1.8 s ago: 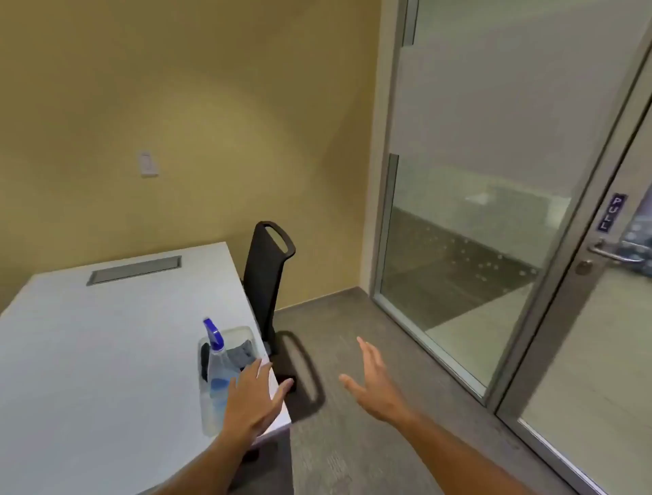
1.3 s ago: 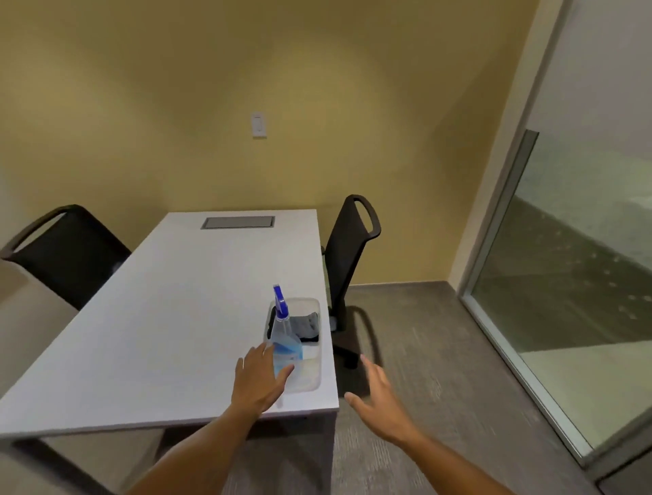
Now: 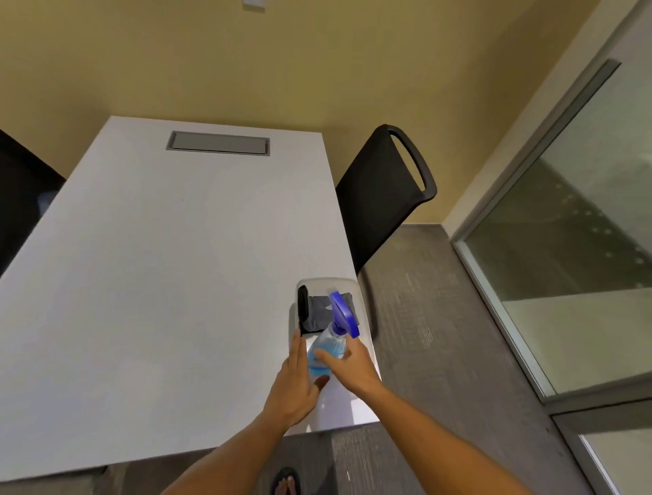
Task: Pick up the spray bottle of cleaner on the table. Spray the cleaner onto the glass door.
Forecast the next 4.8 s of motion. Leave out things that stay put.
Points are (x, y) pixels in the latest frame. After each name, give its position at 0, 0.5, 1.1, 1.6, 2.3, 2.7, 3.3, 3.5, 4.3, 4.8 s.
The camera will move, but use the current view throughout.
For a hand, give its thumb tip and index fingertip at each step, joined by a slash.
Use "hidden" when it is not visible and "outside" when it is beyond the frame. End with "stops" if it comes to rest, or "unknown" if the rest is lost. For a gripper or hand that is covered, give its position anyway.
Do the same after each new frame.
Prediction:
spray bottle of blue cleaner: (331, 342) (338, 342) (412, 342) (644, 445) outside outside outside outside outside outside
left hand: (333, 369)/(304, 334) (330, 374)/(305, 330) (362, 373)/(338, 324) (448, 397)/(429, 345) outside outside outside outside outside outside
right hand: (317, 353)/(330, 335) (325, 351)/(333, 340) (397, 343)/(409, 320) (611, 399)/(630, 400) outside outside outside outside outside outside

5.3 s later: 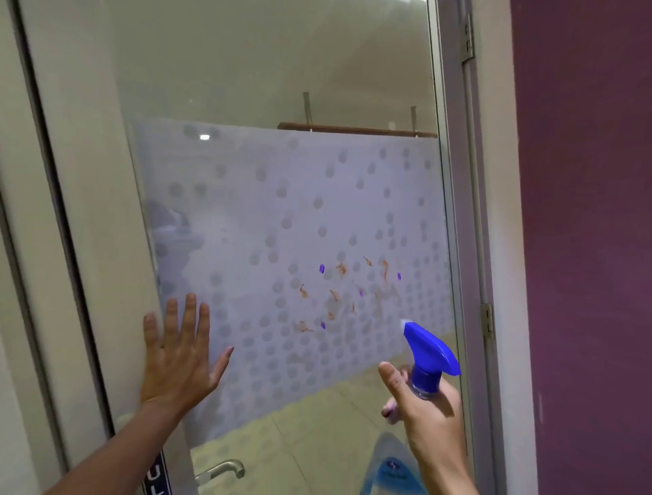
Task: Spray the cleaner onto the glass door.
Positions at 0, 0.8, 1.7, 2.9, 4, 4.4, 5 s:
spray bottle of blue cleaner: (405, 429) (438, 415) (448, 404) (444, 475) hidden hidden hidden
left hand: (225, 343)/(194, 297) (225, 342)/(193, 297) (224, 345)/(193, 298) (246, 431)/(191, 427) unknown
right hand: (383, 369)/(395, 386) (423, 334)/(427, 350) (427, 329)/(436, 347) (417, 412)/(425, 418) unknown

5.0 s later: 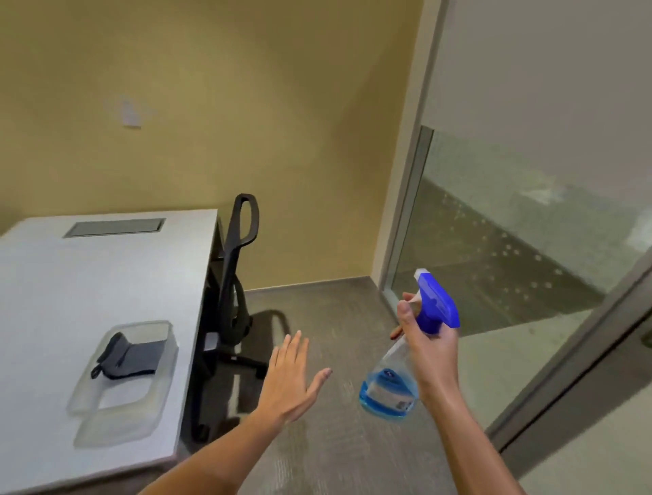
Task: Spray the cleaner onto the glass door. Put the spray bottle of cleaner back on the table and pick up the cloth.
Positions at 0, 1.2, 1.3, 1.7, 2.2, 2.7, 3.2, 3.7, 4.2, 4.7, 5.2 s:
spray bottle of blue cleaner: (405, 352) outside outside outside outside outside (7, 394) stops
left hand: (325, 366)/(301, 336) (23, 427)/outside (18, 431)/outside (18, 462)/outside (30, 458)/outside (37, 467)/outside (34, 467)/outside (48, 444)/(39, 445) (60, 412)/(68, 407) (104, 365)/(105, 350) (118, 370)/(121, 345)
right hand: (400, 303)/(400, 301) outside outside outside outside outside outside/(44, 345) (94, 358)/(123, 336) (123, 365)/(132, 350) (143, 367)/(143, 339) (146, 345)/(143, 347)

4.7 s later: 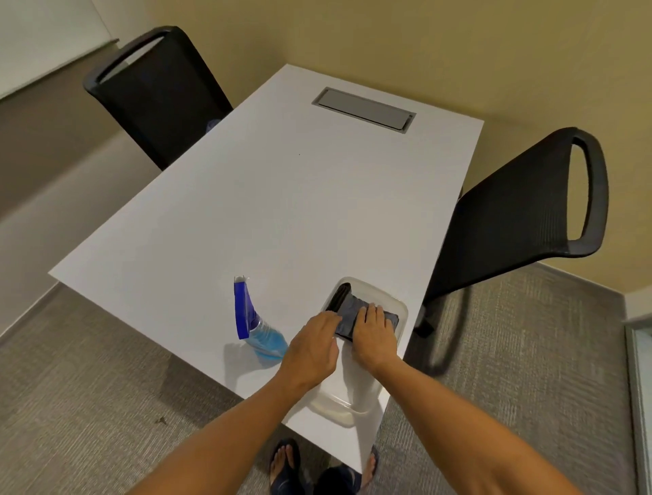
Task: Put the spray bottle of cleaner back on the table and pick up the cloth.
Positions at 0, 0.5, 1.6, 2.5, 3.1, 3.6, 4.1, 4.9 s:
gray cloth with black trim: (361, 315) (358, 317) (404, 383) outside hidden hidden hidden hidden
left hand: (334, 335)/(337, 310) (341, 340)/(350, 307) (375, 318)/(372, 302) outside outside unknown
right hand: (359, 339)/(368, 303) (373, 323)/(368, 318) (459, 359)/(476, 345) outside unknown

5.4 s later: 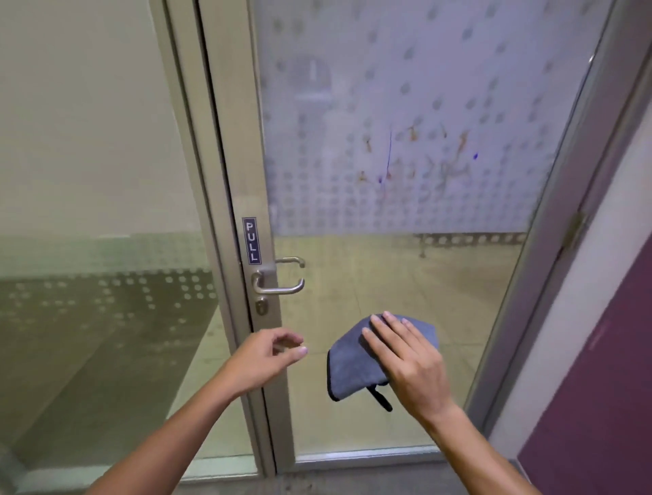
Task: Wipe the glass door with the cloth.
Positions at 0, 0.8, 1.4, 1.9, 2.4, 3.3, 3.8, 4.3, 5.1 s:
gray cloth with black trim: (377, 357) (456, 198) (545, 134) (453, 128) (351, 147) (483, 155) (508, 197) hidden hidden
left hand: (305, 350)/(303, 346) (313, 163)/(310, 149) (300, 131)/(292, 98) (303, 130)/(293, 96) (287, 114)/(280, 87) (275, 125)/(274, 88) (269, 132)/(269, 100) unknown
right hand: (390, 343)/(371, 330) (476, 208)/(469, 177) (524, 135)/(557, 127) (425, 142)/(464, 107) (329, 172)/(335, 134) (468, 172)/(460, 151) (492, 193)/(510, 196) unknown

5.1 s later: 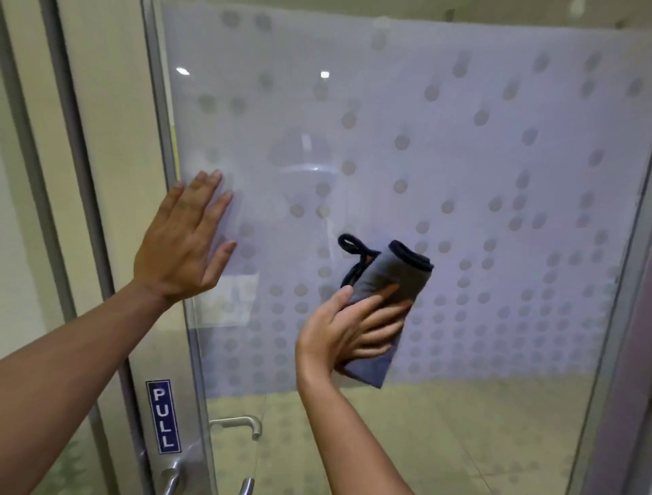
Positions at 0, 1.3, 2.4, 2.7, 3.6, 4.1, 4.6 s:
gray cloth with black trim: hidden (611, 246) (372, 283) (368, 300) (586, 264) (569, 269) (452, 223)

